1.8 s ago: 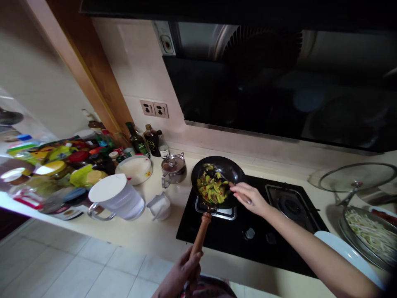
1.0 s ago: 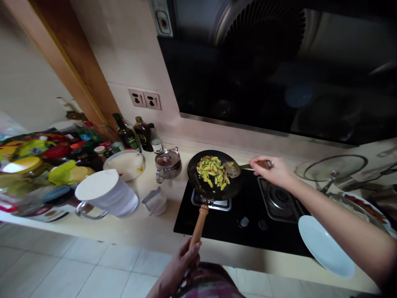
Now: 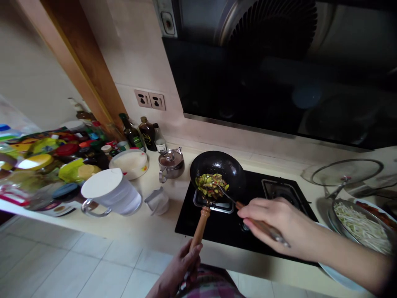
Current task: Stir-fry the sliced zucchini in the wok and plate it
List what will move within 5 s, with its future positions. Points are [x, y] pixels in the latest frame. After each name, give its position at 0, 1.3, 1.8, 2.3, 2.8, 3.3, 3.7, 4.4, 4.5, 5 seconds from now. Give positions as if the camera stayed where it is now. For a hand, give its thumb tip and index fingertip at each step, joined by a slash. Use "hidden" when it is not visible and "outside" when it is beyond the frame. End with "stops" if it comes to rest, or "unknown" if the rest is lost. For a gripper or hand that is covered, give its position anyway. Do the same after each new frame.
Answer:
metal spatula with wooden handle: [239, 206] [243, 188] [250, 197] [258, 193] [256, 199] [254, 196] [252, 192] [271, 173] [267, 170] [253, 189]
clear water pitcher with white lid: [112, 193] [112, 193] [119, 199] [127, 207] [193, 207] [194, 206] [191, 202] [184, 201] [185, 201] [192, 208]
sliced zucchini stir-fry: [212, 185] [216, 179] stops
left hand: [200, 243]/[200, 249] [112, 214]/[89, 213] unknown
right hand: [247, 222]/[237, 224] [258, 192]/[255, 191] [263, 204]/[260, 202] [278, 198]/[274, 198] [277, 197]/[271, 198] [274, 193]/[266, 195] [272, 189]/[264, 190] [279, 183]/[274, 182] [278, 173]/[274, 171] [271, 184]/[268, 185]

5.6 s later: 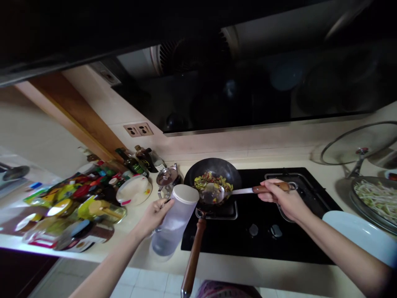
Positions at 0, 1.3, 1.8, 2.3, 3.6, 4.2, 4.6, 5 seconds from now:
metal spatula with wooden handle: [245, 191] [230, 200] [231, 198] [234, 202] [242, 210] [243, 206] [244, 206] [240, 204]
clear water pitcher with white lid: [175, 219] hidden hidden [111, 223] stops
sliced zucchini stir-fry: [213, 183] [202, 192] [198, 192] [198, 192] [204, 193] stops
right hand: [262, 182]/[261, 183] [248, 217]/[235, 211] [247, 224]/[236, 217] [250, 222]/[242, 217] [252, 239]/[254, 237] [251, 231]/[253, 237] [251, 229]/[254, 236] [250, 234]/[252, 218]

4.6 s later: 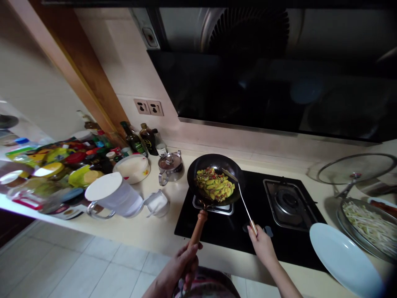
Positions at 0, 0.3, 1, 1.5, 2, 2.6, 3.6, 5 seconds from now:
metal spatula with wooden handle: [244, 204] [244, 201] [240, 200] [251, 200] [249, 190] [245, 168] [243, 171] [239, 166]
sliced zucchini stir-fry: [215, 185] [214, 183] [212, 183] [212, 184] [214, 184] [214, 184] [213, 176] [210, 174]
left hand: [198, 242]/[202, 247] [197, 241]/[202, 247] [194, 246]/[200, 248] [194, 246]/[201, 249] [193, 249]/[199, 247] [196, 247]/[201, 247] stops
right hand: [249, 226]/[250, 233] [251, 230]/[252, 216] [270, 233]/[257, 231] [260, 227]/[260, 226] [259, 212]/[254, 206] [242, 159]/[247, 166] [237, 156]/[243, 160] [236, 154]/[244, 158]

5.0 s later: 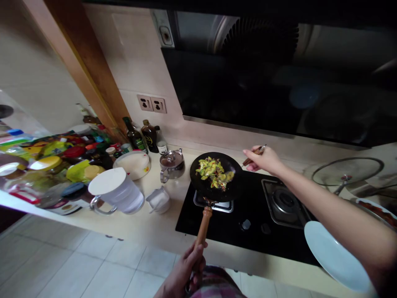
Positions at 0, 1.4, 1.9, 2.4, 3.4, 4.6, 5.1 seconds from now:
metal spatula with wooden handle: [243, 164] [236, 204] [252, 169] [235, 202] [253, 199] [245, 207] [243, 202]
sliced zucchini stir-fry: [213, 172] [213, 181] [214, 173] [211, 180] [214, 178] stops
right hand: [240, 152]/[248, 156] [248, 223]/[246, 220] [256, 163]/[255, 164] [251, 217]/[243, 212] [265, 210]/[262, 206] [255, 236]/[259, 238] [246, 223]/[245, 231]

